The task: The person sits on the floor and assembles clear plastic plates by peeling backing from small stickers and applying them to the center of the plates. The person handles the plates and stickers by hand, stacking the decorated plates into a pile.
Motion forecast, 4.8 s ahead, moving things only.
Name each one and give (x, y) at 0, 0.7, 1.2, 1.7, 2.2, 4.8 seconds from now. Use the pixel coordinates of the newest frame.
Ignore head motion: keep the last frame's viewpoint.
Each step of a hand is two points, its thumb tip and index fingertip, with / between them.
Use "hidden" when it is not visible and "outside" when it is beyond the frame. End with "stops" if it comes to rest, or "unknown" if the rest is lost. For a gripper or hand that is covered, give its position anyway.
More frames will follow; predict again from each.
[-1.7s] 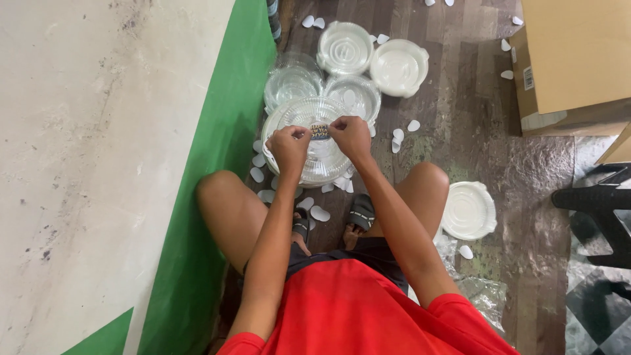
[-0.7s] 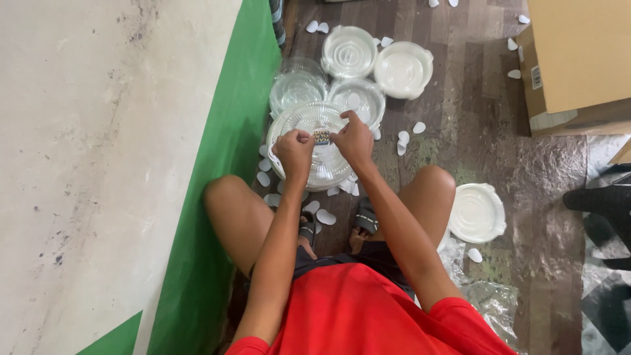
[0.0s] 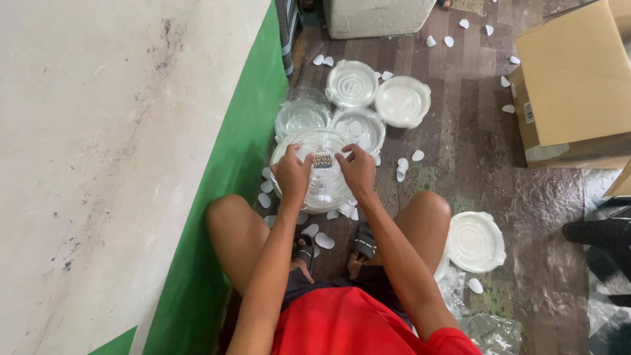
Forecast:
round printed sticker: (322, 160) (326, 153) (305, 155) hidden hidden hidden
clear hinged plastic plate: (317, 169) (324, 162) (307, 168) (314, 159) (364, 102) hidden
stack of small clear plates: (357, 131) (357, 131) (357, 131) (357, 131) (357, 131) (397, 141)
left hand: (312, 156)/(301, 149) (295, 164)/(272, 163) (264, 161)/(250, 157) (281, 161)/(279, 148) (277, 224)/(278, 215) (284, 240)/(279, 227)
right hand: (336, 156)/(342, 153) (358, 155)/(372, 156) (350, 208)/(338, 179) (374, 157)/(367, 152) (422, 138)/(419, 128) (399, 166)/(414, 157)

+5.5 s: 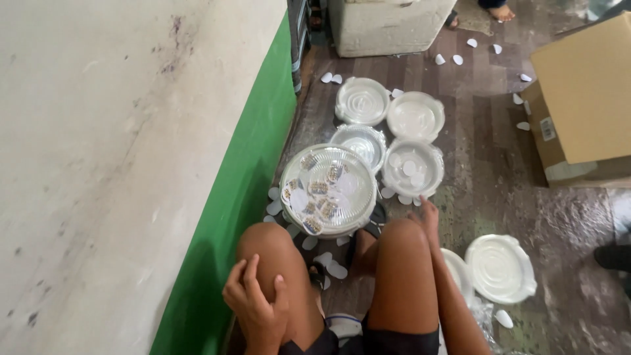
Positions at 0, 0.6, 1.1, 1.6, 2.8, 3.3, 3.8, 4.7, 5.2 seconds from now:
round printed sticker: hidden hidden hidden hidden hidden hidden (297, 188) (296, 189) (283, 174)
left hand: (277, 276)/(256, 257) (321, 196)/(304, 185) (292, 189)/(281, 185) (292, 195)/(287, 192) (299, 204)/(298, 179) (298, 207)/(297, 182) (295, 191)/(295, 184) (292, 190)/(296, 193) (278, 177)/(273, 176)
right hand: (408, 212)/(420, 193) (359, 185)/(364, 165) (355, 196)/(368, 173) (353, 192)/(363, 174) (353, 195)/(364, 174) (348, 198)/(362, 177) (351, 190)/(365, 175) (349, 190)/(364, 175) (354, 189)/(365, 175)

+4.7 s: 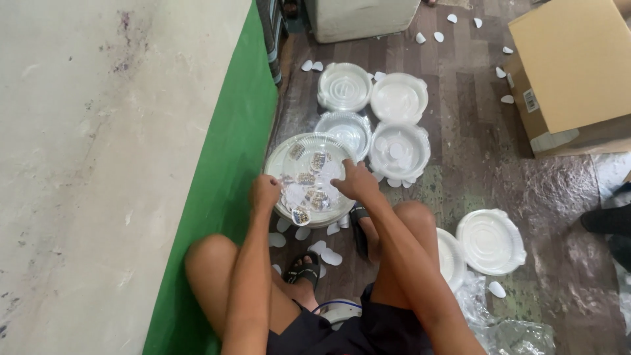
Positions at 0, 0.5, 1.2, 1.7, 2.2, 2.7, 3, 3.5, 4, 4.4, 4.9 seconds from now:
round printed sticker: (279, 183) (263, 170) (298, 168) (293, 165) (299, 160) (299, 157) (295, 152) (292, 154) (294, 154) (296, 155) (300, 155)
left hand: (275, 185)/(279, 188) (257, 173)/(253, 172) (296, 170)/(294, 171) (285, 160)/(286, 163) (297, 161)/(301, 154) (296, 166)/(303, 156) (293, 167)/(299, 158) (294, 168)/(297, 161) (294, 166)/(299, 159) (296, 167)/(302, 160) (300, 165)/(301, 160)
right hand: (329, 180)/(344, 164) (335, 178)/(345, 163) (303, 165)/(299, 159) (299, 164)/(296, 162) (296, 161)/(299, 155) (299, 163)/(300, 155) (298, 165)/(297, 156) (299, 167)/(294, 158) (300, 168)/(295, 158) stops

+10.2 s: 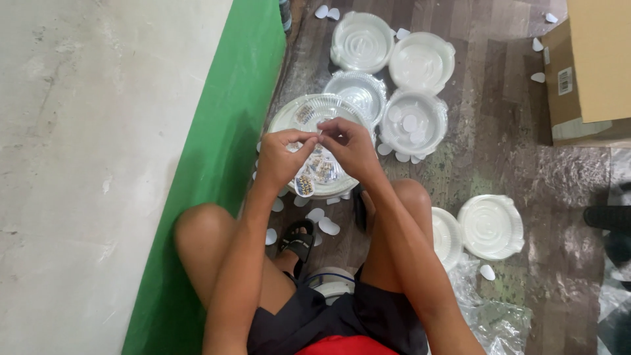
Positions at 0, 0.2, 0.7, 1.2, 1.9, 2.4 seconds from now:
right hand: (317, 139)/(316, 125) (318, 142)/(314, 132) (317, 140)/(327, 103) (317, 137)/(327, 102) (314, 140)/(321, 102) (311, 143)/(322, 97)

